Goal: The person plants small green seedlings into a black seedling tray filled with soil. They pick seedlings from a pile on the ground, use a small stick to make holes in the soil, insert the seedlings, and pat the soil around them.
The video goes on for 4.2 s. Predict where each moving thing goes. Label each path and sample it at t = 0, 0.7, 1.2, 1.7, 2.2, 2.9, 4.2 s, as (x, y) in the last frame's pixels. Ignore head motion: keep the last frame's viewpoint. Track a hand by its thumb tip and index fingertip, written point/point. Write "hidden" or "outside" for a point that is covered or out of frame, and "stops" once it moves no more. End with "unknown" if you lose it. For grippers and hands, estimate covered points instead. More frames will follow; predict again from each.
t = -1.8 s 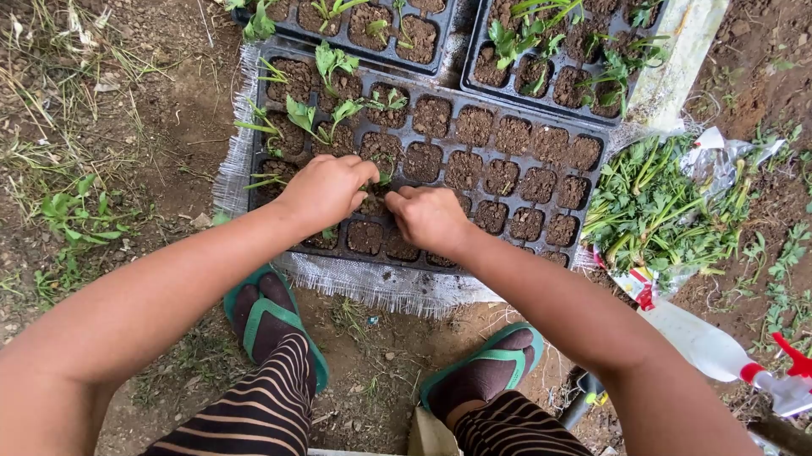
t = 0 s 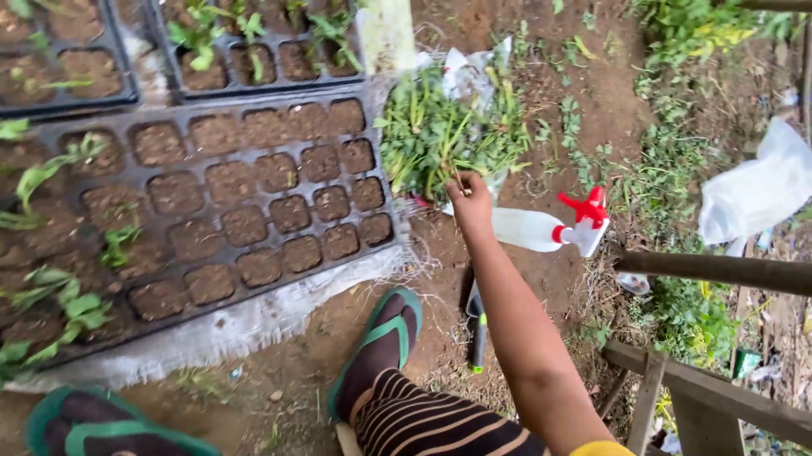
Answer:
small wooden stick: (458, 180) (482, 167) (498, 159) hidden hidden (215, 258) (152, 319)
broad-leaved seedling: hidden (464, 158) (487, 153) (482, 125) (384, 207) (140, 258) (91, 356)
right hand: (449, 186)/(453, 177) (479, 161)/(502, 148) (483, 159)/(496, 150) (487, 143)/(487, 141) (389, 208)/(394, 205) (181, 300)/(183, 277) (169, 323)/(180, 316)

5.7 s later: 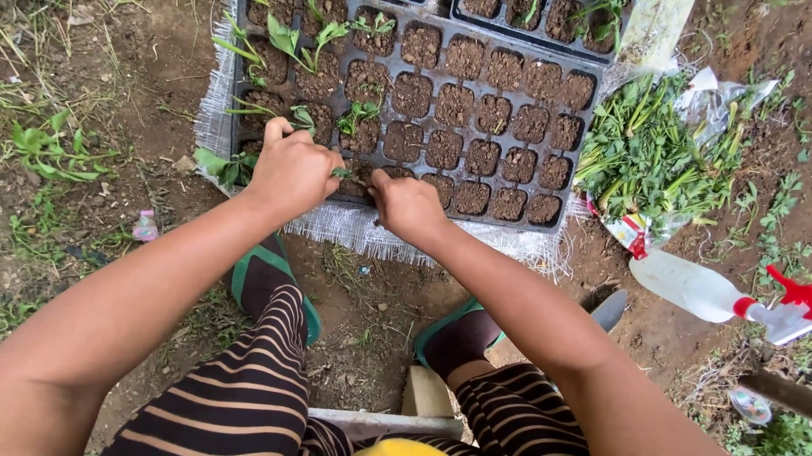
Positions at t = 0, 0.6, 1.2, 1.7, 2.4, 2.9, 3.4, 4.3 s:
small wooden stick: (363, 185) (366, 179) (369, 177) (405, 185) (454, 195) (664, 184) (654, 119) hidden
broad-leaved seedling: (344, 175) (339, 172) (351, 177) (349, 175) (357, 151) stops
left hand: (335, 178)/(330, 169) (335, 178)/(327, 173) (336, 177)/(338, 173) (335, 176)/(337, 171) (349, 187)/(355, 142) unknown
right hand: (374, 192)/(382, 192) (378, 188)/(382, 187) (377, 184)/(383, 185) (383, 194)/(386, 199) (472, 203)/(475, 202) (654, 186)/(650, 188) (659, 127)/(654, 130) (566, 127)/(559, 115)

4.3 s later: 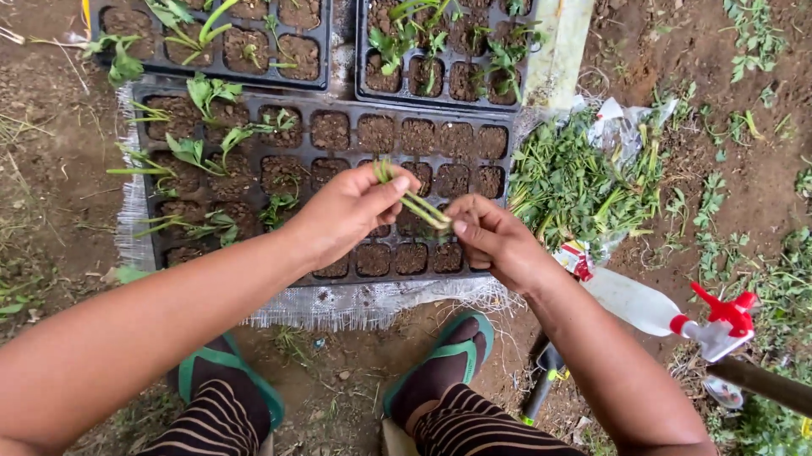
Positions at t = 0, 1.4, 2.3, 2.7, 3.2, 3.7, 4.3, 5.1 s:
long-stalked seedling: (411, 198) (316, 114) (308, 122) (318, 128) (320, 127) (323, 129) (319, 135) (313, 126)
left hand: (403, 187)/(417, 185) (314, 126)/(314, 112) (309, 131)/(306, 131) (307, 132)/(305, 131) (311, 132)/(308, 132) (313, 136)/(306, 132) (305, 139)/(303, 136) (316, 131)/(311, 131)
right hand: (456, 225)/(448, 212) (346, 132)/(351, 136) (342, 131)/(343, 129) (351, 131)/(352, 131) (356, 128)/(359, 128) (349, 130)/(351, 130) (344, 130)/(345, 134) (343, 134)/(347, 133)

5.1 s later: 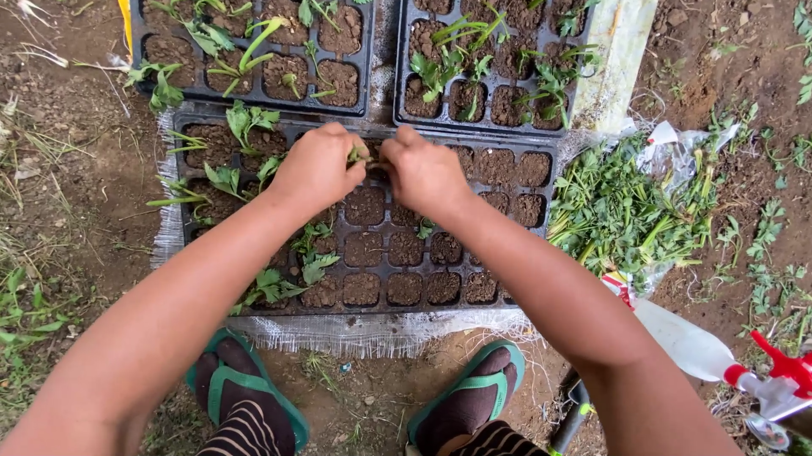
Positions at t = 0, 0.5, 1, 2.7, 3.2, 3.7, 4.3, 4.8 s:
small wooden stick: (376, 166) (372, 139) (383, 151) hidden (589, 295) (718, 293) (417, 308) (379, 213)
short thick-stalked seedling: hidden hidden hidden hidden hidden (670, 281) (335, 294) (333, 208)
left hand: (360, 162)/(354, 161) (357, 167)/(350, 170) (359, 162)/(346, 171) (252, 391)/(262, 340) unknown
right hand: (387, 165)/(391, 164) (386, 141)/(386, 143) (402, 149)/(402, 151) (660, 276)/(654, 276) (598, 307)/(590, 291) (697, 291)/(699, 285) (383, 325)/(377, 303) (400, 219)/(394, 217)

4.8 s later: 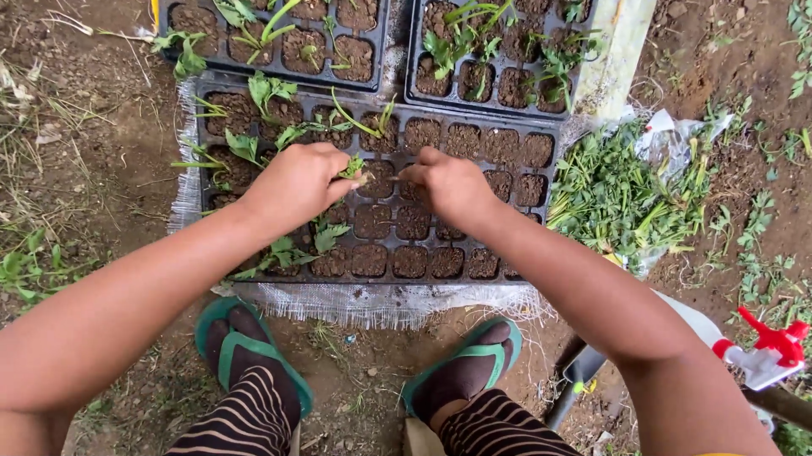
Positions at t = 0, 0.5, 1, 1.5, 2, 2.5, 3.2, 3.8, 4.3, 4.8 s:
small wooden stick: (395, 179) (387, 185) (381, 183) (378, 183) (385, 183) hidden hidden hidden (398, 190) (387, 194)
short thick-stalked seedling: (354, 168) (368, 168) (359, 170) (356, 173) (370, 180) (376, 171) (373, 174) (380, 184) (382, 175) (382, 174)
left hand: (351, 182)/(348, 167) (359, 180)/(364, 162) (351, 179)/(359, 161) (346, 179)/(352, 168) (361, 186)/(351, 182) (367, 175)/(357, 172) (363, 169)/(353, 177) (370, 188)/(371, 177) (369, 185)/(370, 174) (367, 178)/(372, 166)
right hand: (414, 184)/(409, 183) (402, 185)/(402, 191) (390, 182)/(391, 183) (395, 181)/(394, 186) (403, 185)/(403, 188) (408, 193)/(408, 197) (409, 185)/(405, 191) (399, 187)/(398, 190) (414, 192)/(413, 190) (406, 192)/(406, 195)

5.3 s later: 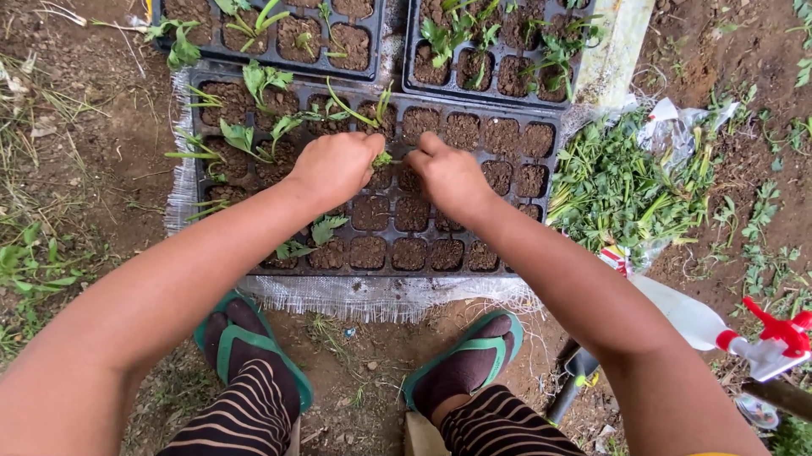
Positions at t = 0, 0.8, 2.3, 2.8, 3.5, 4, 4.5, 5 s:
small wooden stick: (397, 162) hidden (582, 162) (587, 249) (597, 239) (605, 232) (631, 231) hidden
pale-stalked leafy seedling: hidden hidden hidden hidden hidden (636, 206) (637, 204) (645, 226)
left hand: (362, 168)/(372, 148) (367, 175)/(373, 155) (360, 199)/(376, 142) unknown
right hand: (417, 166)/(415, 168) (391, 157)/(390, 163) (603, 173)/(595, 163) (598, 242)/(592, 241) (652, 265)/(646, 264) (603, 236)/(601, 236) (614, 232)/(606, 234) (669, 281)/(667, 267)

